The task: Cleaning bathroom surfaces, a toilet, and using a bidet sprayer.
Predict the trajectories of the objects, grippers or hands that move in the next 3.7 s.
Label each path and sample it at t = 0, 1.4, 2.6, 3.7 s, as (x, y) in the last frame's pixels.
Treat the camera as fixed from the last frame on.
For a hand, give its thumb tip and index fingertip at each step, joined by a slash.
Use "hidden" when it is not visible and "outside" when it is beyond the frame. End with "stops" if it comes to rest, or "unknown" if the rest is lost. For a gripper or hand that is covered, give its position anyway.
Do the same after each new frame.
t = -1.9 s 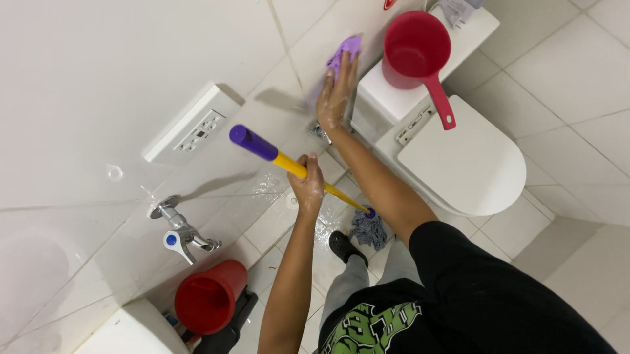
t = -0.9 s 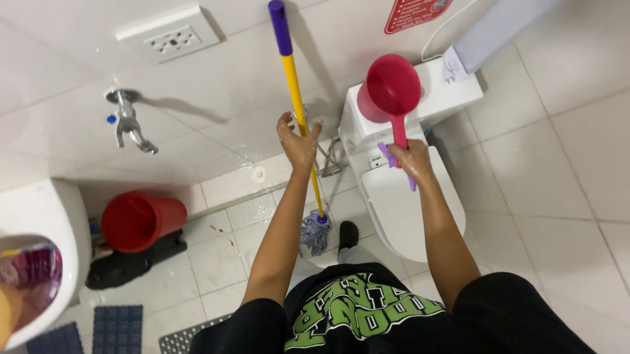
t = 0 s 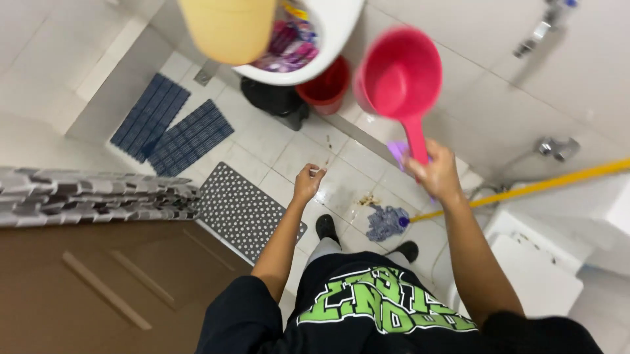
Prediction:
purple cleaning cloth: (399, 152) (612, 260) outside (621, 211)
left hand: (326, 170)/(318, 170) outside/(626, 244) (621, 223)/(623, 209) (599, 221)/(604, 190)
right hand: (409, 160)/(410, 153) (616, 257)/(623, 253) outside (613, 214)/outside

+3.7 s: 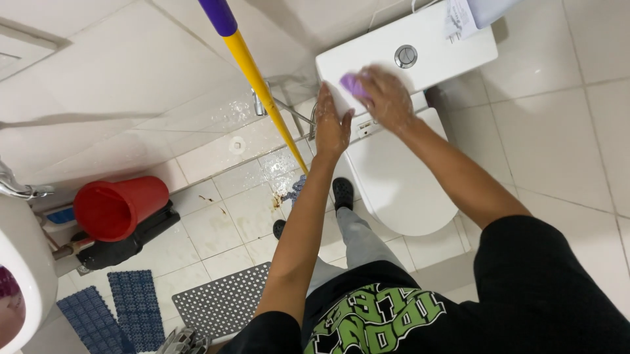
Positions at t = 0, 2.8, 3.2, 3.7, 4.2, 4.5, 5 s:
purple cleaning cloth: (353, 85) (461, 103) (482, 74) (496, 56) outside hidden outside
left hand: (351, 110)/(325, 84) (384, 88)/(379, 48) (384, 84)/(376, 41) (391, 83)/(382, 36) (380, 89)/(367, 46) (376, 108)/(364, 71) (386, 111)/(377, 73)
right hand: (354, 92)/(352, 72) (452, 89)/(452, 85) (474, 81)/(470, 78) (498, 36)/(486, 29) outside outside outside

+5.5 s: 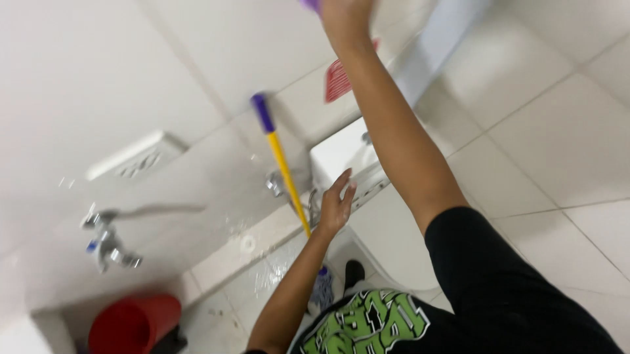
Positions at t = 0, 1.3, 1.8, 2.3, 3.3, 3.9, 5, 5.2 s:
purple cleaning cloth: (311, 5) outside outside outside hidden hidden outside outside
left hand: (354, 184)/(347, 170) outside outside outside outside outside outside outside
right hand: (345, 32)/(350, 7) outside/(136, 353) unknown

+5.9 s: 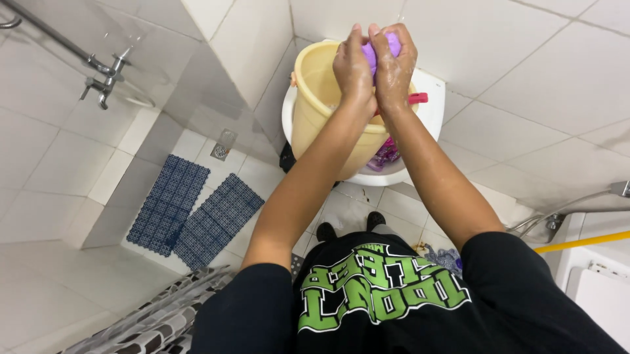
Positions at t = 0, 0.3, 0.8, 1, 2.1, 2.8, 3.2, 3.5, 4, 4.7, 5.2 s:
purple cleaning cloth: (380, 49) (380, 43) (368, 71) (377, 59) outside outside outside outside outside outside outside
left hand: (356, 31)/(367, 41) (354, 23)/(370, 46) (365, 18)/(362, 47) (370, 18)/(364, 40) outside outside outside outside outside outside outside
right hand: (379, 28)/(381, 43) (376, 26)/(373, 46) (370, 29)/(360, 40) (383, 40)/(371, 55) outside outside outside outside outside outside outside

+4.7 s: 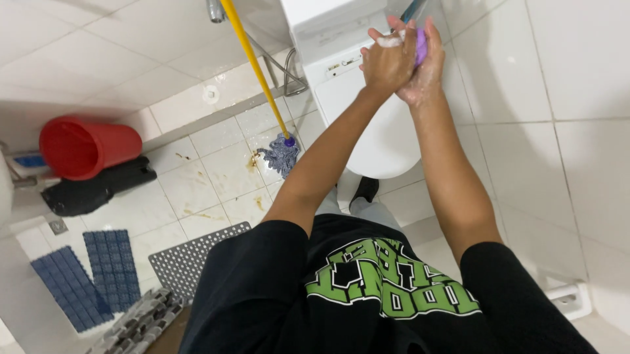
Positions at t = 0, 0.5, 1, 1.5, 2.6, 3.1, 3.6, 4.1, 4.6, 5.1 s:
purple cleaning cloth: (418, 45) (366, 21) (413, 115) (445, 179) (177, 297) (128, 323) outside outside outside outside
left hand: (408, 25)/(406, 44) (331, 29)/(315, 12) (257, 157)/(251, 153) (271, 239)/(266, 242) (166, 302)/(166, 305) (99, 333)/(113, 329) outside outside outside outside
right hand: (427, 20)/(393, 18) outside/(364, 2) unknown

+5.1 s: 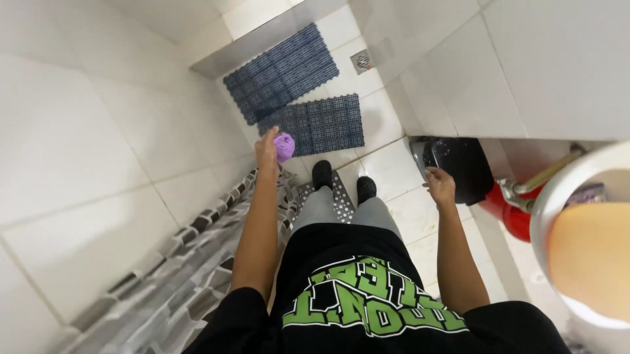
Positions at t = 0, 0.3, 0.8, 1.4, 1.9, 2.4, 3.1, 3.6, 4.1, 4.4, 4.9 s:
purple cleaning cloth: (283, 147) (326, 107) (499, 196) (593, 221) outside outside hidden hidden hidden hidden hidden
left hand: (275, 129)/(280, 129) (323, 91)/(327, 93) (519, 207)/(534, 182) (478, 243)/(486, 231) (503, 323)/(504, 316) outside outside outside outside outside outside
right hand: (427, 171)/(428, 168) (438, 196)/(439, 193) (494, 215)/(542, 203) outside outside outside outside outside outside outside outside

